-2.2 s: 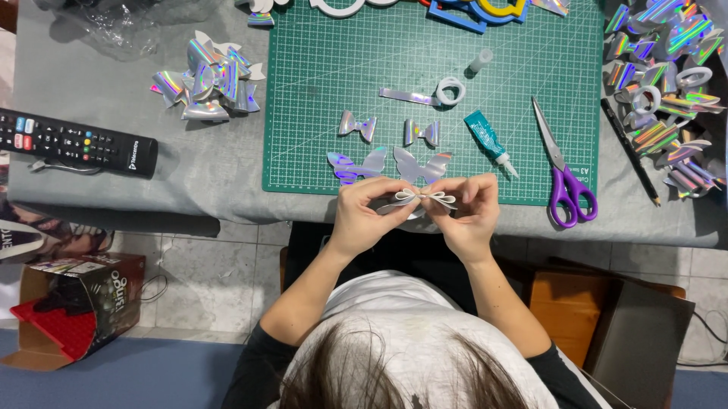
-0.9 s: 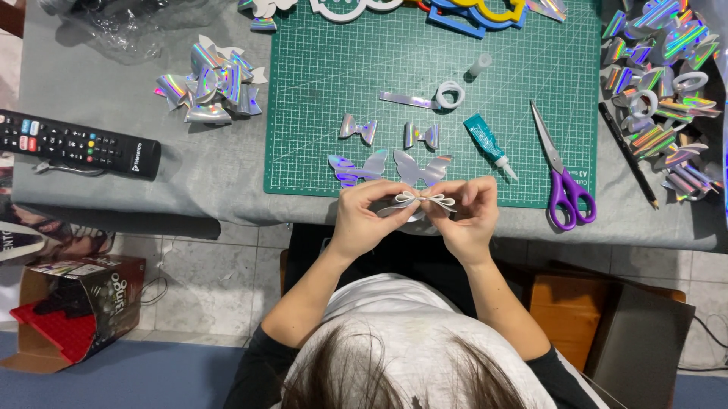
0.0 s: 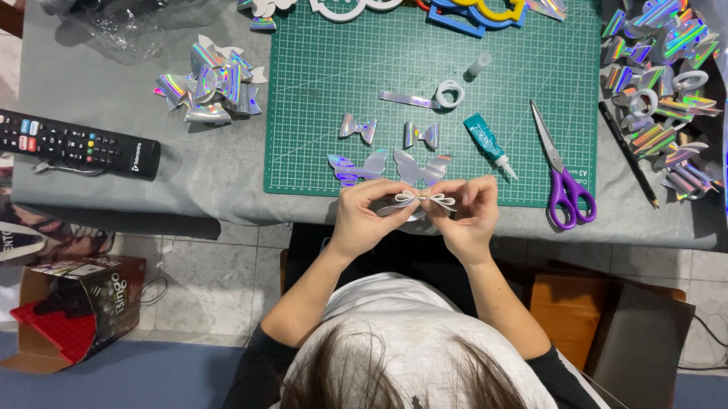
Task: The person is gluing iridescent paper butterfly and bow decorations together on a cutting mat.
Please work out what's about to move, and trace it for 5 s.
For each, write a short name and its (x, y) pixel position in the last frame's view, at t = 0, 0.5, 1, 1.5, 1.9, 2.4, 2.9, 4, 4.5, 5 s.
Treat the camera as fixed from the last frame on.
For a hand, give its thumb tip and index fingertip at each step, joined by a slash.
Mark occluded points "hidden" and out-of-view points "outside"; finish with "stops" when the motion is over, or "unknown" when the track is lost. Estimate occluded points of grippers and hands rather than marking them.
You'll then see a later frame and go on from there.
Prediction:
iridescent butterfly bow with white hair tie: (423, 201) (424, 202) (425, 202) (432, 194) (433, 195) (430, 197) (433, 192) (509, 113) (566, 54) (561, 50)
left hand: (414, 203)/(412, 190) (414, 205)/(413, 191) (415, 204)/(413, 190) (419, 202)/(420, 184) (419, 210)/(422, 182) (400, 207)/(406, 188) (399, 204)/(416, 188) (397, 188)/(391, 142) (314, 190)/(312, 164) (367, 212)/(372, 193)
right hand: (426, 203)/(465, 197) (426, 203)/(465, 198) (427, 204)/(466, 198) (441, 195)/(477, 183) (442, 195)/(467, 173) (436, 207)/(454, 177) (468, 182)/(453, 159) (523, 131)/(551, 100) (581, 64)/(604, 42) (506, 123)/(516, 113)

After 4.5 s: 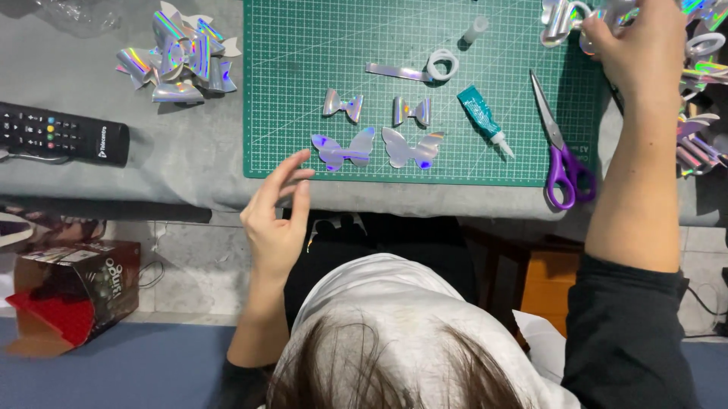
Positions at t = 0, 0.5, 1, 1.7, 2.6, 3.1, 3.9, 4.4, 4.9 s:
teal glue tube: (483, 118) (483, 118) (491, 97) (461, 120) (448, 123) (448, 124) (450, 123) (453, 124) (490, 107)
left hand: (303, 180)/(300, 152) (361, 202)/(365, 182) (429, 220)/(419, 166) (438, 214)/(421, 155) (438, 213)/(423, 156) stops
right hand: (596, 32)/(623, 6) (511, 102)/(523, 90) (503, 108)/(510, 105) (452, 126)/(452, 125) (440, 130)/(442, 130) (438, 129)/(442, 131) (439, 128)/(444, 132) (444, 128)/(449, 131) (484, 112)/(480, 114)

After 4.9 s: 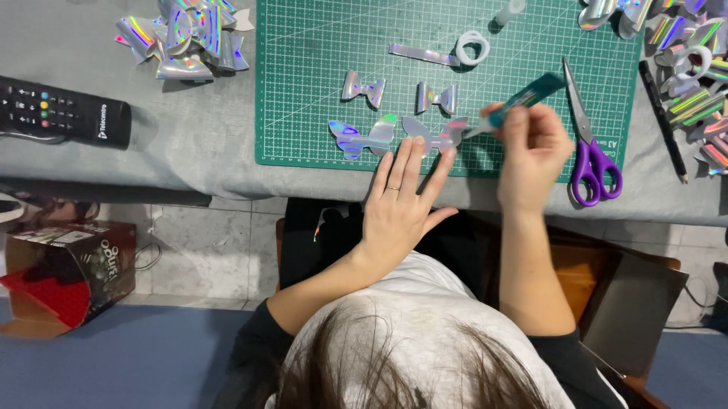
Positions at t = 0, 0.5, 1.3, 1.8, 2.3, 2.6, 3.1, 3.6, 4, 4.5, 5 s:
teal glue tube: (520, 102) (519, 84) (526, 90) stops
small iridescent bow: (436, 97) (436, 97) (435, 133) stops
left hand: (454, 210)/(449, 151) (429, 148)/(420, 103) (420, 153)/(427, 129) (417, 157)/(425, 138) (418, 159)/(427, 139) (418, 159)/(426, 141) (419, 157)/(425, 139) (415, 161)/(424, 142) (415, 170)/(427, 138) (413, 183)/(429, 143) (414, 181)/(428, 141)
right hand: (510, 108)/(506, 109) (522, 96)/(536, 80) (454, 150)/(455, 130) (449, 156)/(450, 137) (450, 158)/(447, 137) (450, 158)/(449, 137) (450, 158)/(448, 136) (448, 153)/(444, 138) (453, 157)/(443, 142) (452, 163)/(444, 146) (455, 164)/(447, 149)

